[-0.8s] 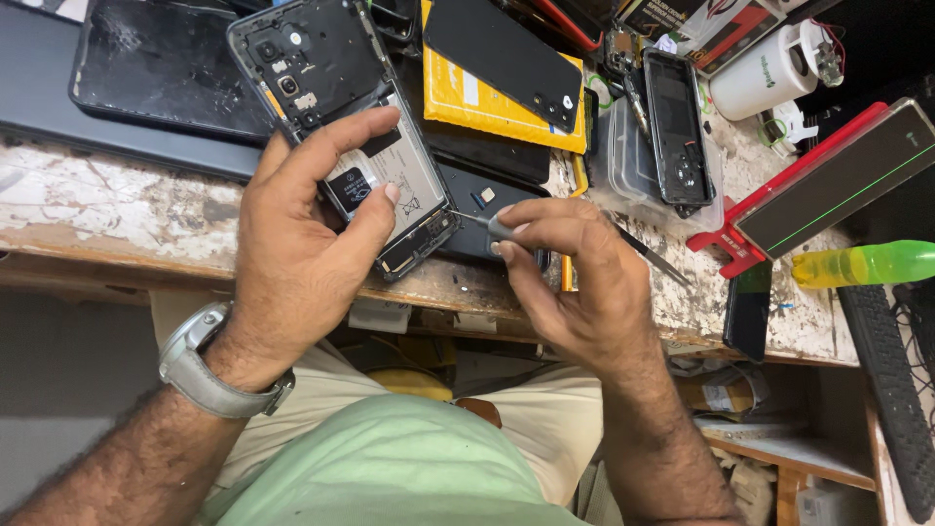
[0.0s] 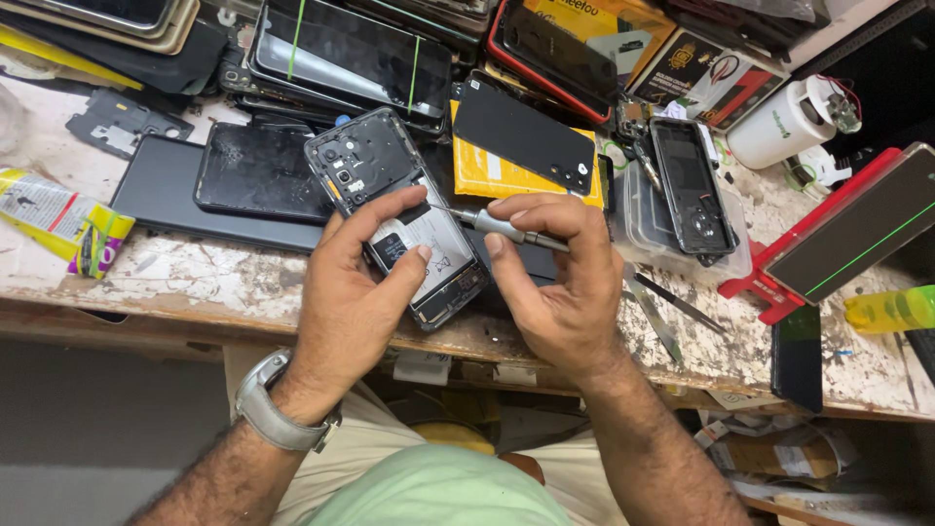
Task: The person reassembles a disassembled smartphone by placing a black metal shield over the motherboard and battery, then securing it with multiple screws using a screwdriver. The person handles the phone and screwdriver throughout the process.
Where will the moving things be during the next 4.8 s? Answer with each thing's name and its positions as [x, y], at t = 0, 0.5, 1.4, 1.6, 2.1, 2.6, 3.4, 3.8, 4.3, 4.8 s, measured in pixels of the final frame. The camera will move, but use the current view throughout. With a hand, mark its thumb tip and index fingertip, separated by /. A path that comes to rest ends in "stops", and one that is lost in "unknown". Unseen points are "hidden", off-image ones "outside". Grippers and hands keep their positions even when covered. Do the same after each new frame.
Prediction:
opened smartphone with exposed battery: [394, 216] [396, 216] [395, 215] [396, 218] [387, 213] [378, 211] [380, 213] [371, 207] stops
silver precision screwdriver: [505, 229] [510, 231] [505, 245] [507, 248] [546, 256] [529, 282] [521, 271] [516, 270] [523, 263] [525, 269]
left hand: [425, 251]/[422, 196] [426, 252]/[423, 195] [417, 232]/[416, 222] [418, 235]/[418, 226] [416, 240]/[411, 198] [413, 255]/[404, 189] [411, 257]/[404, 192] [409, 258]/[396, 188] stops
right hand: [496, 239]/[524, 217] [503, 242]/[531, 220] [501, 256]/[532, 236] [501, 262]/[531, 241] [539, 269]/[579, 257] [533, 296]/[554, 286] [519, 278]/[523, 246] [521, 268]/[534, 238] [514, 261]/[523, 231] [508, 276]/[515, 248]

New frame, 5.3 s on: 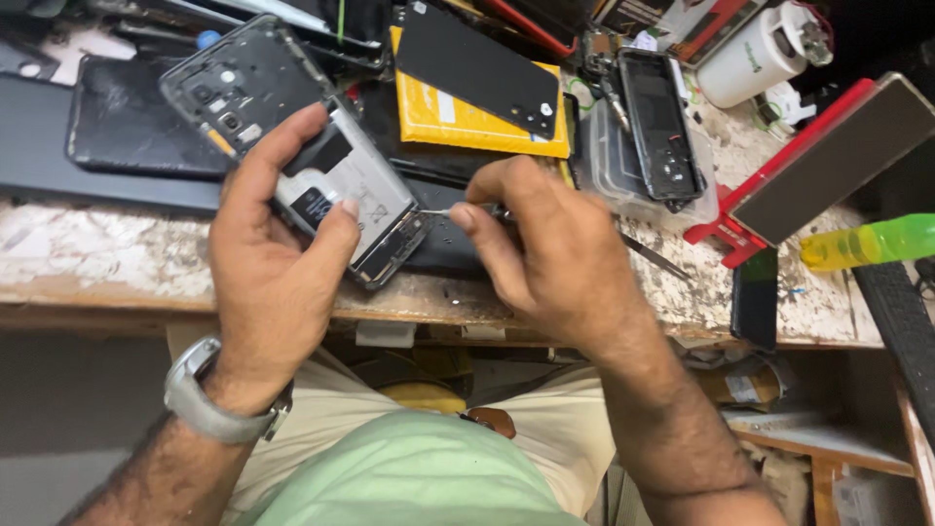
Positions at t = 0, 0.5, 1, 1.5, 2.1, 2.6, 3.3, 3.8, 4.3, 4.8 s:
opened smartphone with exposed battery: [295, 149] [292, 148] [282, 145] [300, 152] [325, 163] [325, 164] [312, 154] [310, 152] [313, 155] [361, 203]
silver precision screwdriver: [479, 213] [481, 214] [518, 188] [516, 189] [466, 198] [466, 203] [532, 223] [516, 250] [550, 223] [565, 203]
left hand: [346, 209]/[309, 123] [347, 210]/[312, 121] [337, 204]/[298, 127] [354, 194]/[349, 163] [368, 189]/[372, 171] [369, 194]/[373, 179] [353, 190]/[337, 122] [353, 200]/[332, 121] [346, 203]/[332, 124] [360, 188]/[242, 52]
right hand: [471, 227]/[485, 194] [457, 217]/[464, 174] [511, 191]/[537, 166] [506, 197]/[537, 179] [460, 214]/[496, 192] [459, 217]/[500, 198] [523, 232]/[573, 219] [513, 260]/[550, 247] [551, 230]/[599, 214] [565, 212]/[618, 198]

